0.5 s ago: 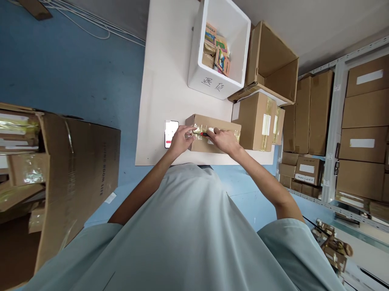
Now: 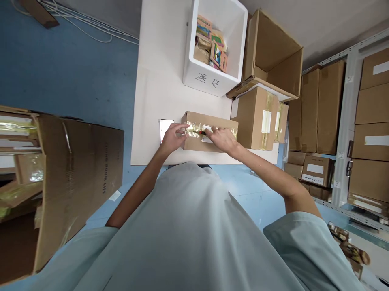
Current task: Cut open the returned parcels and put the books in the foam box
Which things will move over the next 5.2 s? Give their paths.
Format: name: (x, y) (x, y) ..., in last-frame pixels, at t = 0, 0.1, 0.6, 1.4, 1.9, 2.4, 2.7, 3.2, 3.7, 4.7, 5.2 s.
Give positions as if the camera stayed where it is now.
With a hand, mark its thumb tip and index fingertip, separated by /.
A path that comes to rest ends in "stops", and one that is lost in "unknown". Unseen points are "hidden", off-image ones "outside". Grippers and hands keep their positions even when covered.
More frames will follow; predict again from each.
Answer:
small taped cardboard parcel: (210, 132) (211, 132) (210, 132) (213, 134) (200, 135) (201, 132) (216, 138) (215, 139) stops
red and black utility knife: (205, 133) (208, 133) (243, 138) (245, 140) (237, 146) (232, 142) (244, 139) (235, 140) (236, 149) (200, 162) (202, 175)
left hand: (188, 135)/(189, 126) (188, 135)/(189, 127) (188, 132)/(186, 125) (210, 134)/(191, 120) (184, 132)/(168, 116) (200, 140)/(199, 122) (203, 144)/(200, 126) (198, 143)/(198, 130) (200, 133)/(200, 125) (197, 133)/(200, 126) (199, 130)/(199, 124)
right hand: (212, 134)/(208, 132) (217, 135)/(213, 134) (254, 139)/(247, 139) (256, 142)/(248, 144) (237, 144)/(232, 148) (227, 141)/(227, 148) (238, 142)/(236, 149) (233, 144)/(234, 141) (232, 152)/(234, 145) (204, 172)/(204, 156) (208, 188)/(206, 171)

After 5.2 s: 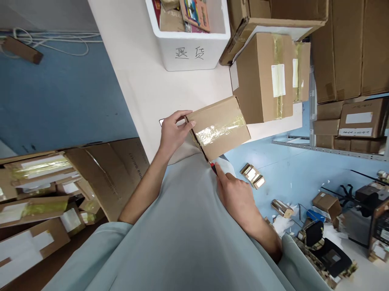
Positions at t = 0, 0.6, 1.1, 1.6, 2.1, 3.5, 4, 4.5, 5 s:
small taped cardboard parcel: (218, 129) (220, 122) (218, 123) (217, 125) (220, 127) (200, 138) (201, 137) (223, 125) (221, 123)
red and black utility knife: (213, 167) (258, 133) (248, 128) (249, 133) (250, 136) (232, 117) (232, 123) (257, 127) (210, 128)
left hand: (195, 122)/(193, 113) (244, 126)/(244, 119) (242, 125)/(240, 119) (238, 126)/(240, 118) (239, 129)/(242, 119) (195, 154)/(191, 135) (198, 151)/(185, 135) (200, 126)/(196, 120) (198, 125)/(200, 120)
right hand: (222, 179)/(216, 162) (260, 138)/(256, 126) (252, 135)/(247, 123) (256, 143)/(251, 128) (256, 145)/(252, 132) (232, 120)/(228, 119) (232, 125)/(228, 126) (256, 131)/(256, 127) (214, 131)/(212, 126)

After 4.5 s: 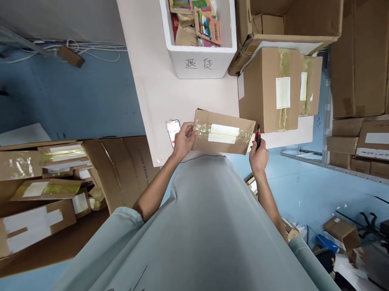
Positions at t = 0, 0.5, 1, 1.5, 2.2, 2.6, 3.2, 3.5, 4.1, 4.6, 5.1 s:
small taped cardboard parcel: (222, 133) (222, 131) (221, 129) (223, 130) (221, 129) (220, 129) (222, 130) (210, 127) (202, 122) (224, 125) (224, 124)
red and black utility knife: (258, 137) (209, 134) (206, 132) (250, 138) (250, 136) (251, 135) (255, 138) (260, 139) (239, 126) (247, 122) (229, 138)
left hand: (199, 132)/(197, 125) (197, 131)/(200, 126) (197, 131)/(201, 125) (197, 128)/(200, 122) (197, 124)/(198, 121) (197, 124)/(196, 122) (197, 126)/(198, 123) (183, 123)/(183, 121) (195, 126)/(191, 111) (205, 136)/(203, 120) (201, 117)/(198, 104)
right hand: (256, 142)/(257, 138) (212, 138)/(212, 132) (220, 136)/(210, 128) (262, 141)/(254, 136) (266, 143)/(252, 134) (265, 142)/(250, 133) (270, 144)/(259, 137) (261, 140)/(256, 135) (231, 127)/(231, 131) (243, 127)/(245, 121) (226, 143)/(229, 128)

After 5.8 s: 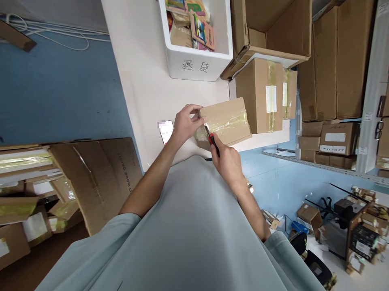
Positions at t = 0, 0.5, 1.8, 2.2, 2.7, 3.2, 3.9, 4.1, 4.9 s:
small taped cardboard parcel: (224, 124) (225, 129) (222, 126) (222, 126) (221, 126) (214, 124) (202, 128) (201, 129) (201, 134)
red and black utility knife: (212, 141) (212, 146) (233, 153) (255, 144) (253, 127) (240, 129) (238, 129) (237, 132) (234, 136)
smartphone: (166, 133) (166, 133) (161, 113) (157, 95) stops
left hand: (204, 119)/(204, 110) (204, 123)/(205, 114) (171, 125)/(149, 112) (177, 106)/(158, 92) (217, 130)/(202, 117) (225, 127)/(216, 110) (228, 130)/(228, 121) (228, 130)/(229, 121) (225, 136)/(230, 127)
right hand: (214, 146)/(213, 133) (216, 154)/(215, 142) (231, 157)/(235, 144) (251, 144)/(250, 144) (253, 130)/(248, 133) (240, 133)/(234, 135) (240, 134)/(234, 124) (240, 137)/(235, 126) (239, 149)/(235, 134)

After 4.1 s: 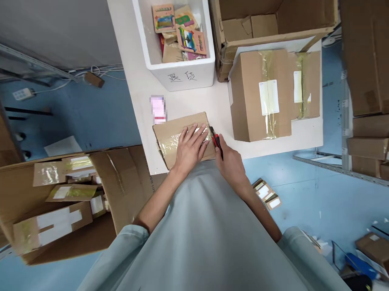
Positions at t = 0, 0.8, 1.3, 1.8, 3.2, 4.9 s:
small taped cardboard parcel: (184, 141) (186, 144) (186, 143) (186, 142) (192, 146) (200, 139)
red and black utility knife: (217, 143) (214, 148) (218, 154) (250, 124) (268, 121) (268, 121)
left hand: (207, 142)/(210, 131) (204, 148)/(212, 138) (204, 145)/(210, 134) (199, 148)/(197, 132) (157, 157)/(161, 152) (163, 149)/(168, 160)
right hand: (219, 149)/(219, 135) (217, 164)/(217, 145) (225, 169)/(221, 150) (251, 135)/(251, 119) (212, 144)/(217, 139) (217, 132)/(214, 122)

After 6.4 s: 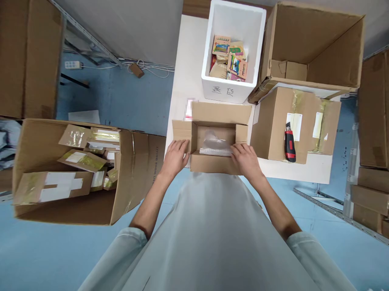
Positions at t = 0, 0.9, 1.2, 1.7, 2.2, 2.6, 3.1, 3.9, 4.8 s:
green picture book: hidden hidden (236, 147) (238, 141) (278, 132) (258, 138) (254, 119) (307, 100) (307, 131)
white wrapping sheet: (215, 145) (223, 146) (221, 143) (217, 136) (225, 140) hidden hidden (217, 138) (217, 138)
left hand: (189, 153)/(191, 141) (215, 152)/(218, 149) (211, 145)/(212, 147) (203, 141)/(208, 140) (210, 145)/(216, 131) (226, 137)/(235, 125) (219, 139)/(223, 134) (265, 110)/(259, 99) (283, 125)/(274, 107)
right hand: (233, 154)/(229, 149) (241, 164)/(243, 151) (242, 156)/(244, 144) (257, 146)/(249, 146) (313, 141)/(316, 140) (350, 138)/(335, 136) (317, 99)/(313, 81) outside/(344, 84) (337, 155)/(310, 134)

